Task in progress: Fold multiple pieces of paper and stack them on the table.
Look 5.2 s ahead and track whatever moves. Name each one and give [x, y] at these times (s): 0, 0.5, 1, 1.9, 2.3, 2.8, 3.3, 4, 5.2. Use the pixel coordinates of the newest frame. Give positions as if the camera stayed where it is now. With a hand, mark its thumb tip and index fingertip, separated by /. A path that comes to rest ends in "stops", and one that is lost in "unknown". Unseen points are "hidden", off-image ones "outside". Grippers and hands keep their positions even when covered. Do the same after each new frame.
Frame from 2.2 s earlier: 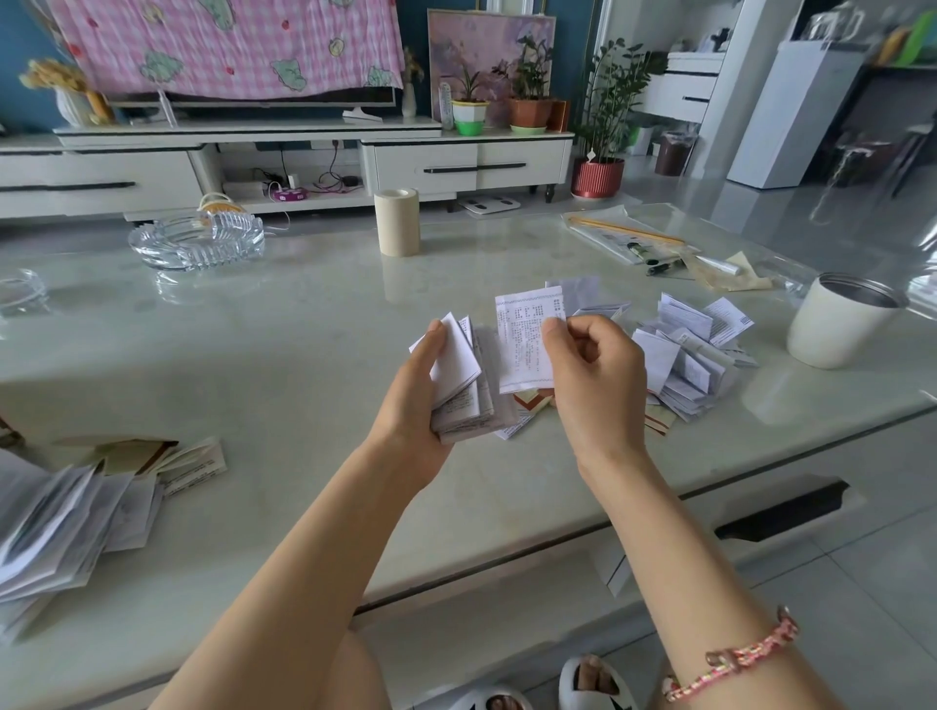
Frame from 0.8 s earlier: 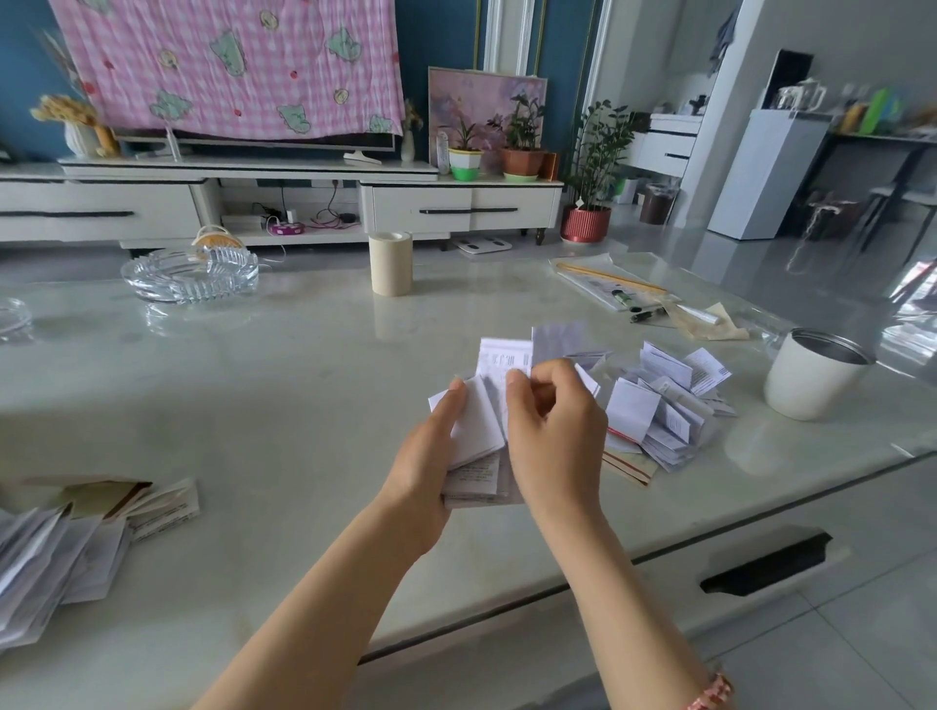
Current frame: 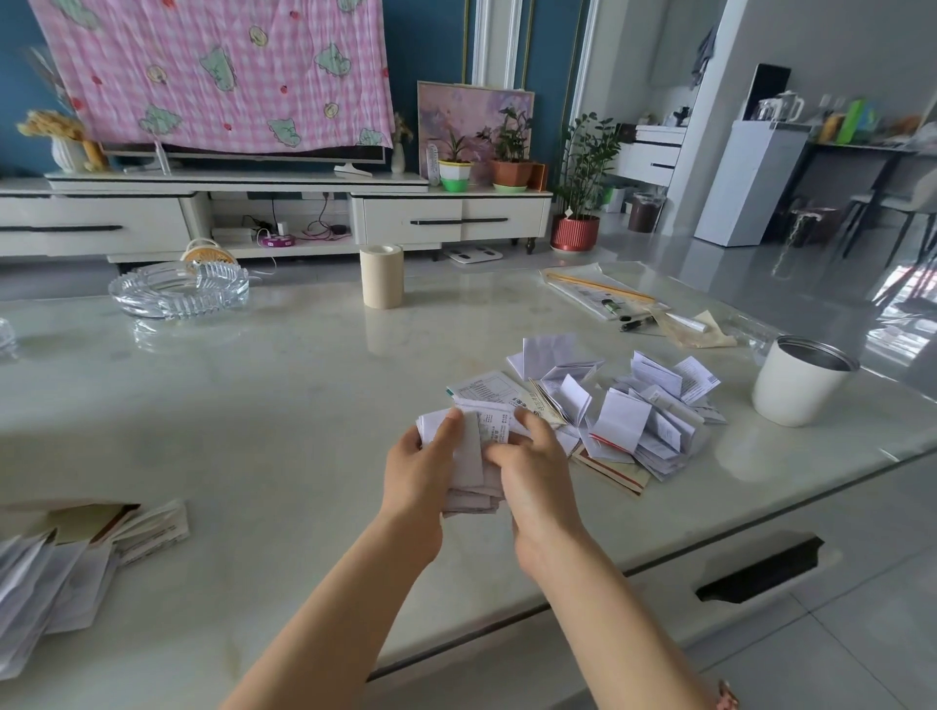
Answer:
stack of folded paper leaflets: [468, 457] [443, 448] [438, 440] [429, 441] [438, 442] [452, 443] [468, 444] [470, 441] [407, 445]
folded white paper: hidden hidden [485, 468] [476, 462] [484, 460] [507, 393] [525, 385] [474, 434] hidden
cream leaflet with red stripe: [499, 466] [499, 466] [499, 466] [499, 466] [499, 466] [499, 466] [499, 466] hidden [483, 447]
left hand: [459, 410]/[468, 423] [447, 451]/[438, 438] [432, 433]/[434, 421] [419, 428]/[414, 393] [429, 419]/[429, 391] [448, 414]/[436, 384] [465, 415]/[464, 389] [439, 392]/[459, 415] [409, 406]/[420, 409]
right hand: [482, 443]/[480, 404] [453, 457]/[455, 428] [513, 436]/[500, 396] [460, 473]/[479, 453] [492, 458]/[508, 463] [511, 395]/[518, 415] [525, 394]/[525, 405] [481, 421]/[510, 456] [485, 430]/[496, 413]

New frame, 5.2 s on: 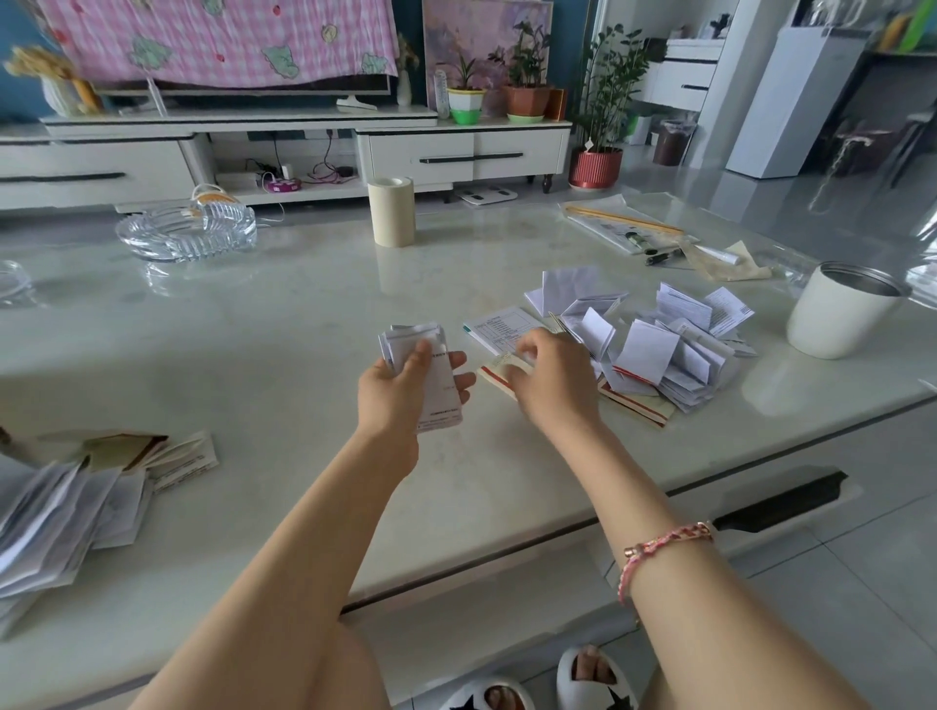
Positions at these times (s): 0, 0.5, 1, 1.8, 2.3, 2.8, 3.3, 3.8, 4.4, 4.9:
stack of folded paper leaflets: [426, 378] [422, 386] [429, 390] [433, 390] [439, 391] [434, 378] [459, 398] [450, 396] [462, 390] [489, 341]
cream leaflet with red stripe: [505, 375] [505, 371] [441, 391] [444, 397] [452, 402] hidden hidden hidden hidden hidden
small off-white folded leaflet: hidden hidden [548, 345] [534, 328] [459, 348] [446, 375] hidden hidden hidden hidden
left hand: [426, 338]/[438, 341] [417, 340]/[438, 353] [421, 338]/[458, 362] [435, 368]/[449, 369] [444, 368]/[466, 355] [448, 342]/[462, 351] [407, 329]/[439, 359] [401, 339]/[448, 376] [397, 309]/[407, 376] [515, 327]/[517, 335]
right hand: [505, 364]/[517, 348] [528, 363]/[535, 377] [440, 368]/[447, 379] [562, 328]/[559, 348] [495, 321]/[468, 358] [445, 372]/[463, 355] [471, 405]/[482, 409] [447, 406]/[450, 404] [490, 326]/[487, 385] [528, 324]/[502, 339]

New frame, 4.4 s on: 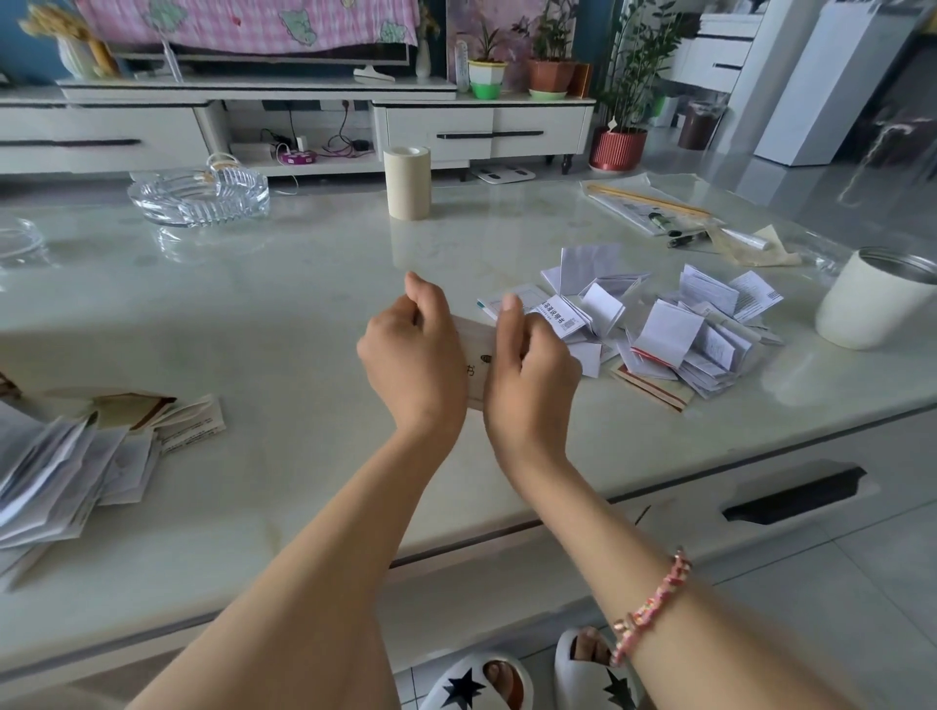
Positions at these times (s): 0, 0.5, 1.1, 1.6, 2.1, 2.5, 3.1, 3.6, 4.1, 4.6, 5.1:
stack of folded paper leaflets: [474, 362] [504, 313] [468, 338] [453, 343] [448, 333] [456, 345] [471, 344] [452, 342] [426, 338] [456, 343] [454, 343]
folded white leaflet with bold black characters: [561, 315] [561, 315] [553, 315] [522, 288] [455, 321] [468, 344] [479, 337] hidden hidden hidden hidden
folded white paper: hidden hidden [546, 324] [546, 324] [546, 324] [546, 324] [512, 301] [468, 337] [438, 335] [467, 342] hidden
folded white paper: hidden hidden hidden hidden hidden hidden hidden [581, 325] [581, 325] [549, 278] [487, 329]
left hand: [410, 275]/[418, 344] [533, 298]/[535, 307] [479, 311]/[485, 311] [477, 318]/[475, 318] [404, 262]/[480, 309] [464, 302]/[483, 312] [449, 275]/[504, 316] [462, 307]/[501, 321] [410, 296]/[439, 306] [463, 286]/[475, 308] [472, 285]/[491, 314]
right hand: [507, 295]/[501, 357] [545, 298]/[517, 313] [557, 307]/[586, 331] [535, 292]/[532, 298] [477, 337]/[487, 338] [544, 317]/[554, 284] [509, 284]/[519, 289] [462, 325]/[487, 321] [496, 322]/[501, 349] [578, 272]/[571, 304] [492, 317]/[498, 317]

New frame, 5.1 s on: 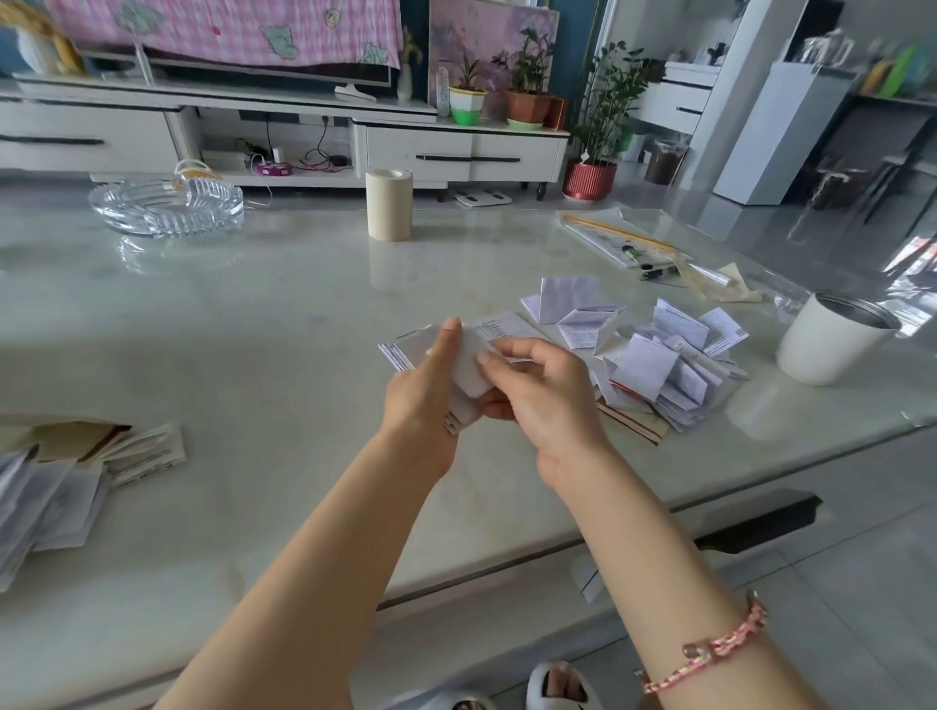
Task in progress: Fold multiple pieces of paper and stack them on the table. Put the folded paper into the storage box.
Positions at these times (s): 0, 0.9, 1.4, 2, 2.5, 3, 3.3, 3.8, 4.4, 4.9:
stack of folded paper leaflets: [436, 373] [465, 417] [472, 393] [486, 430] [468, 472] [473, 475] [479, 480] [456, 475] [346, 451] [76, 408]
left hand: [456, 315]/[473, 344] [428, 328]/[472, 367] [409, 322]/[417, 389] [408, 368]/[449, 414] [427, 412]/[419, 409] [461, 405]/[421, 408] [439, 409]/[423, 404] [401, 429]/[405, 403] [345, 445]/[331, 433] outside
right hand: [476, 349]/[482, 350] [457, 418]/[475, 416] [444, 425]/[476, 424] [528, 367]/[519, 398] [468, 478]/[489, 468] [471, 451]/[499, 463] [501, 400]/[506, 418] [503, 433]/[502, 477] [359, 346]/[380, 420] [85, 393]/[100, 379]

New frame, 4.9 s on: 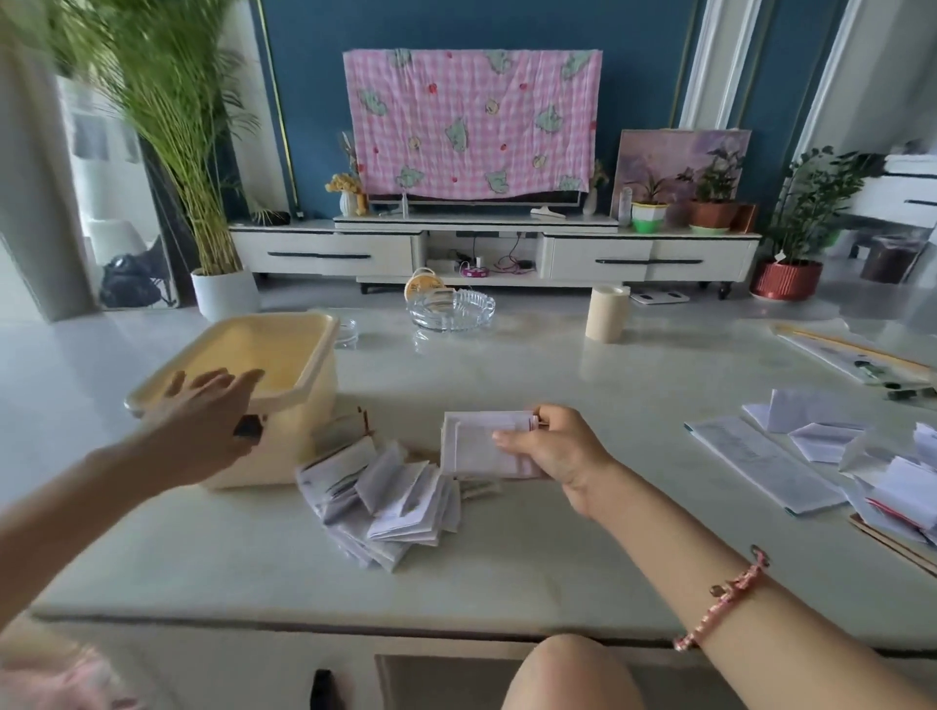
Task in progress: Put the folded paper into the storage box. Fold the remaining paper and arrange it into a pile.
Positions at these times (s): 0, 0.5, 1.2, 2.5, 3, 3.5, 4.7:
stack of folded paper leaflets: [488, 445] [553, 414] [692, 342] hidden hidden [574, 444] [544, 360]
cream plastic storage box: [252, 395] [271, 288] [626, 429] [574, 368] stops
left hand: [259, 431]/[263, 368] [289, 353]/[282, 309] [749, 538]/[696, 472] unknown
right hand: [489, 437]/[505, 430] [550, 409]/[555, 400] [698, 338]/[702, 333] unknown

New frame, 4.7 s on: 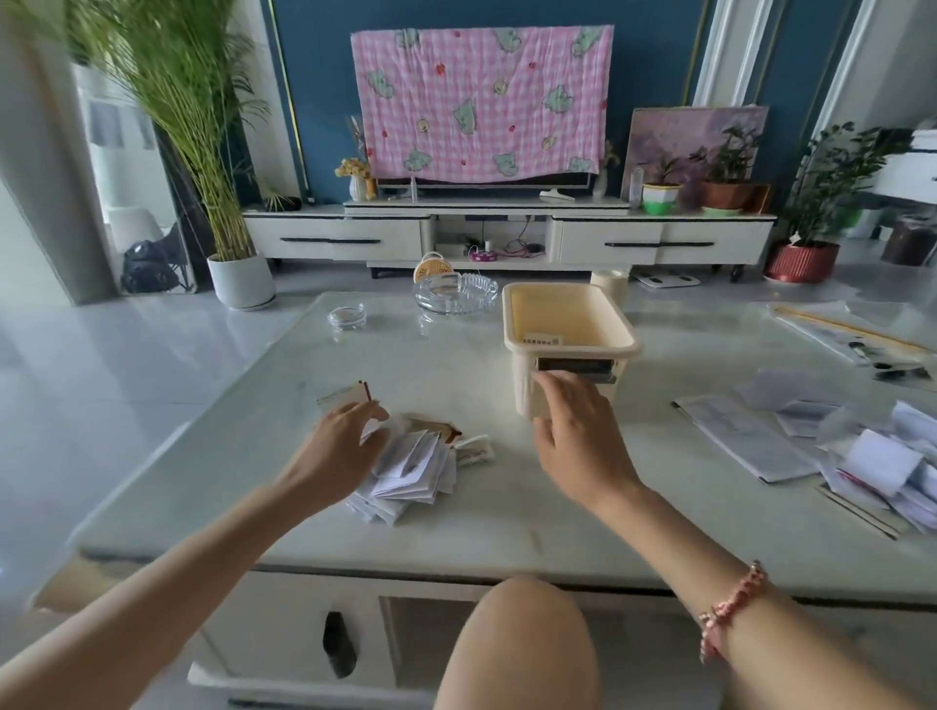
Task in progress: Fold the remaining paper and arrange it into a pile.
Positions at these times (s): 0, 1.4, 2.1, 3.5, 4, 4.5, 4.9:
bunch of white printed leaflets: hidden [518, 458] [506, 488] [524, 492] [513, 481] [507, 484] [508, 475]
left hand: [381, 423]/[385, 409] [418, 449]/[404, 436] [491, 468]/[495, 490] [419, 432]/[416, 445] [497, 464]/[510, 480] [503, 454]/[481, 445] [501, 461]/[501, 466]
right hand: [547, 431]/[535, 385] [516, 446]/[513, 456] [506, 471]/[501, 477] [534, 468]/[531, 457] [540, 455]/[526, 467] [514, 460]/[507, 455] [514, 465]/[542, 449]

